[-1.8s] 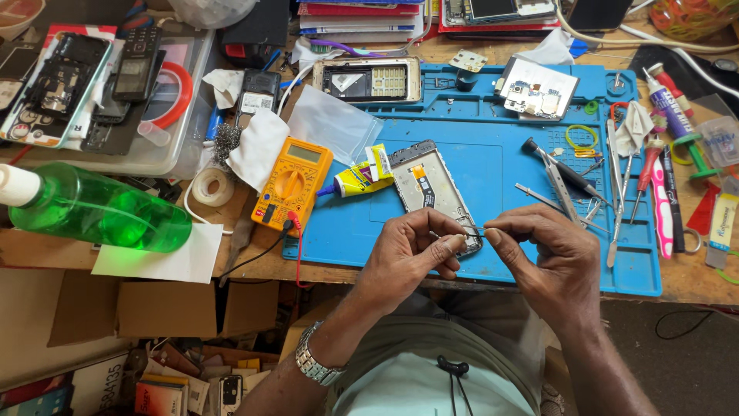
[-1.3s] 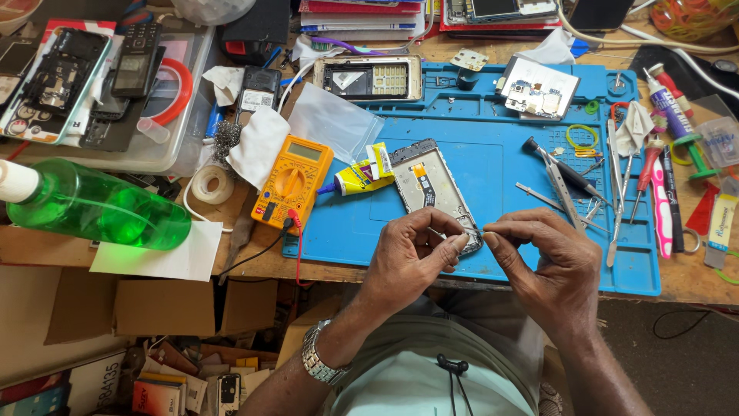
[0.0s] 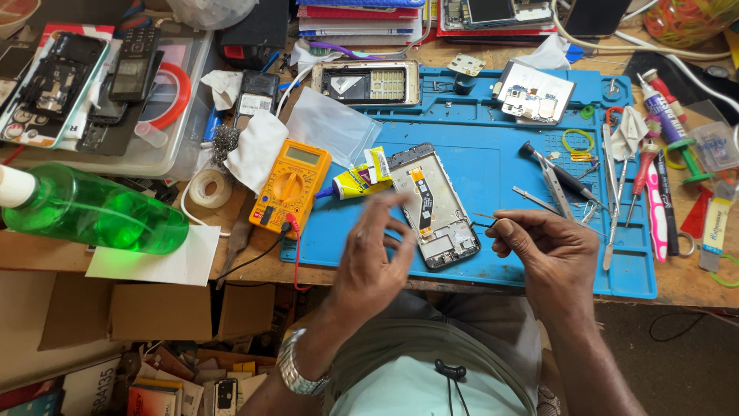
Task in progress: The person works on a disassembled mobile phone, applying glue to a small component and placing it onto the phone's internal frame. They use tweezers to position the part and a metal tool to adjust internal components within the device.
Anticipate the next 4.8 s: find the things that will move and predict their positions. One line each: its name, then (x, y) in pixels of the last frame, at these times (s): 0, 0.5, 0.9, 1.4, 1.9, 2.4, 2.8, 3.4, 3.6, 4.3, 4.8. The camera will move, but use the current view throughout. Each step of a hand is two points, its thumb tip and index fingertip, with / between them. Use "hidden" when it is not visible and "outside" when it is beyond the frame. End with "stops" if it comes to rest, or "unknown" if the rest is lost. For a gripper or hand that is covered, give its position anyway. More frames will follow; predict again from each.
disassembled smartphone frame: (432, 206) (432, 206) (432, 206) (428, 195) (422, 189) (423, 188) (429, 186) (428, 188) stops
small black flex strip: (484, 222) (490, 230) (483, 231) (463, 204) (459, 204) (463, 203) (487, 209) (467, 205) (461, 205) (457, 203) (463, 201)
left hand: (414, 232)/(414, 203) (464, 224)/(468, 205) (464, 228)/(468, 214) (424, 240)/(438, 216) (421, 251)/(438, 218) (420, 252)/(437, 215) (441, 267)/(440, 217) (441, 271)/(439, 224) (440, 273)/(439, 225) (454, 277)/(452, 223) (459, 274)/(454, 222)
right hand: (502, 226)/(501, 216) (516, 242)/(506, 228) (496, 232)/(484, 216) (470, 201)/(455, 185) (466, 203)/(454, 189) (476, 199)/(463, 188) (496, 206)/(489, 189) (477, 198)/(466, 184) (470, 200)/(458, 185) (462, 201)/(452, 188) (476, 205)/(468, 188)

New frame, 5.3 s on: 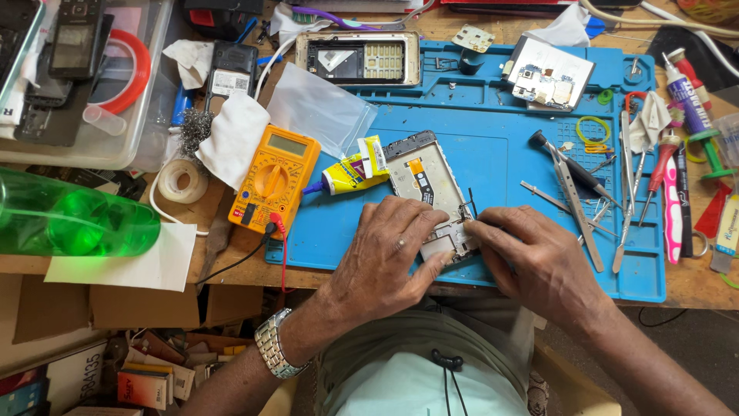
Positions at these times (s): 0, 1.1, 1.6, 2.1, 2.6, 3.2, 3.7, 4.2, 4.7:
small black flex strip: (471, 201) (471, 201) (471, 201) (471, 201) (471, 201) (460, 182) stops
long metal tweezers: (575, 206) (575, 206) (582, 178) (656, 263) (582, 206) (550, 210) (549, 205) stops
left hand: (447, 260)/(444, 217) (434, 273)/(441, 223) (446, 229)/(451, 188) (435, 200)/(456, 165) (442, 191)/(450, 168) (451, 194)/(442, 178) stops
right hand: (482, 248)/(470, 224) (556, 216)/(558, 193) (588, 208)/(594, 176) (665, 232)/(671, 194) (528, 213)/(541, 202) (494, 214)/(514, 202) (493, 210)/(514, 199) stops

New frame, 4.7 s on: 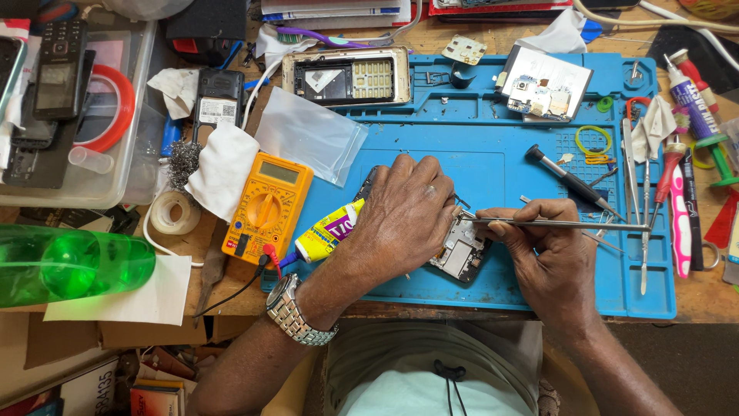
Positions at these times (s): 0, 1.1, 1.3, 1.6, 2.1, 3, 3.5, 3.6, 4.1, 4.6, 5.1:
left hand: (455, 211)/(443, 199) (455, 213)/(443, 199) (454, 212)/(443, 199) (454, 212)/(443, 199) (453, 212)/(444, 200) (431, 211)/(441, 194) (433, 213)/(440, 201) (433, 213)/(442, 201) (443, 251)/(453, 237) (449, 257)/(459, 232) (446, 250)/(459, 227)

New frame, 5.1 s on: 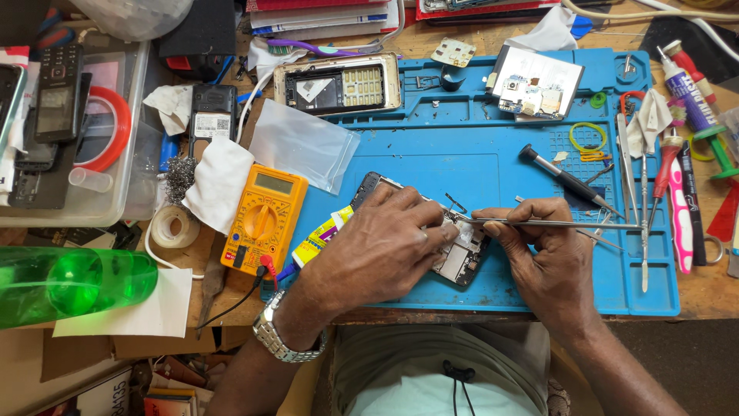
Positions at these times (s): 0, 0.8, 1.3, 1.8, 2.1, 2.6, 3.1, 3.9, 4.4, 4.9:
disassembled smartphone frame: (420, 230) (419, 229) (419, 227) (426, 228) (433, 229) stops
long metal tweezers: (554, 224) (552, 224) (567, 221) (592, 241) (565, 273) (510, 295) (501, 303) (497, 298) (500, 299) (503, 302)
left hand: (441, 253)/(453, 231) (423, 242)/(451, 233) (421, 247)/(444, 222) (432, 268)/(442, 199) (431, 272)/(449, 203) (431, 275)/(448, 206) (432, 274)/(450, 207) (434, 274)/(454, 211) (435, 273)/(451, 218) (432, 270)/(453, 220)
right hand: (492, 225)/(514, 217) (491, 225)/(512, 217) (500, 223)/(525, 211) (525, 232)/(529, 219) (515, 243)/(522, 212) (478, 269)/(482, 239) (469, 275)/(470, 244) (468, 274)/(468, 240) (470, 273)/(472, 242) (469, 274)/(472, 245)

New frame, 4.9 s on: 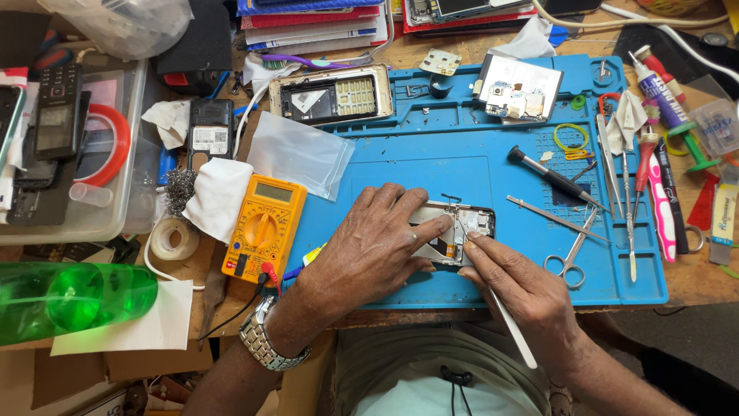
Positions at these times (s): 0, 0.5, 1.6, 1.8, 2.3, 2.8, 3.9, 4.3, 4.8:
yellow glue tube: (312, 254) hidden (293, 142) (323, 164) (304, 161) stops
long metal tweezers: (499, 300) (543, 278) (513, 242) (537, 257) (621, 231) (593, 249) (529, 269) (533, 272) (527, 279)
left hand: (428, 271)/(447, 222) (416, 265)/(432, 213) (290, 182)/(281, 140) (328, 203)/(334, 166) (426, 271)/(436, 209) (426, 275)/(437, 222) stops
right hand: (465, 275)/(467, 245) (491, 258)/(492, 231) (479, 264)/(493, 223) (494, 268)/(509, 217) (619, 228)/(610, 200) (562, 244)/(560, 220) (490, 253)/(486, 236) (491, 256)/(487, 238) (488, 261)/(482, 240)

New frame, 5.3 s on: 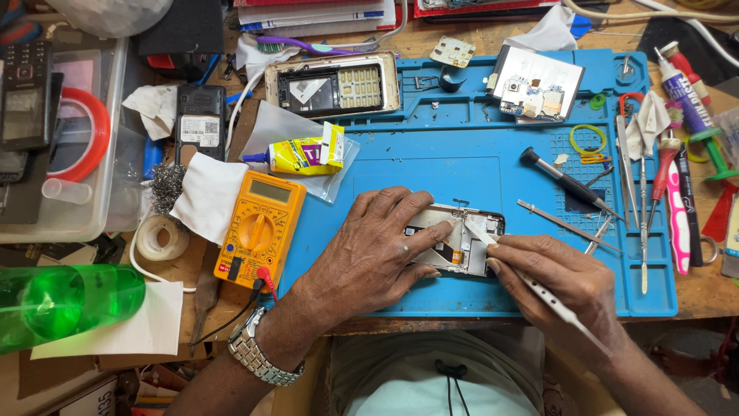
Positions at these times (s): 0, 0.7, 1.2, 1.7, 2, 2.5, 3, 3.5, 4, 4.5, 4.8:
disassembled smartphone frame: (435, 240) (429, 231) (423, 228) (422, 227) (421, 226) (421, 225) (421, 226) (425, 225) (425, 226) (424, 226) (429, 220)
small black flex strip: (461, 201) hidden hidden hidden hidden hidden hidden (474, 210) (465, 205) stops
long metal tweezers: (537, 287) (568, 273) (553, 298) (550, 297) (550, 295) (552, 288) (546, 291) (546, 289) (543, 288) (544, 289) (591, 254)
left hand: (429, 278)/(446, 228) (419, 259)/(450, 231) (448, 285)/(461, 235) (442, 276)/(459, 234) (442, 274)/(459, 235) (445, 275)/(460, 233) (475, 235)/(484, 207) (463, 207)/(477, 192) (437, 221)/(458, 212) (426, 234)/(455, 221) (413, 240)/(449, 200)
right hand: (497, 265)/(493, 247) (519, 256)/(518, 236) (499, 271)/(496, 247) (499, 269)/(492, 248) (498, 270)/(492, 248) (501, 265)/(492, 245) (497, 266)/(490, 246) (497, 264)/(490, 241) (497, 265)/(488, 242) (499, 265)/(489, 243) (546, 245)/(545, 227)

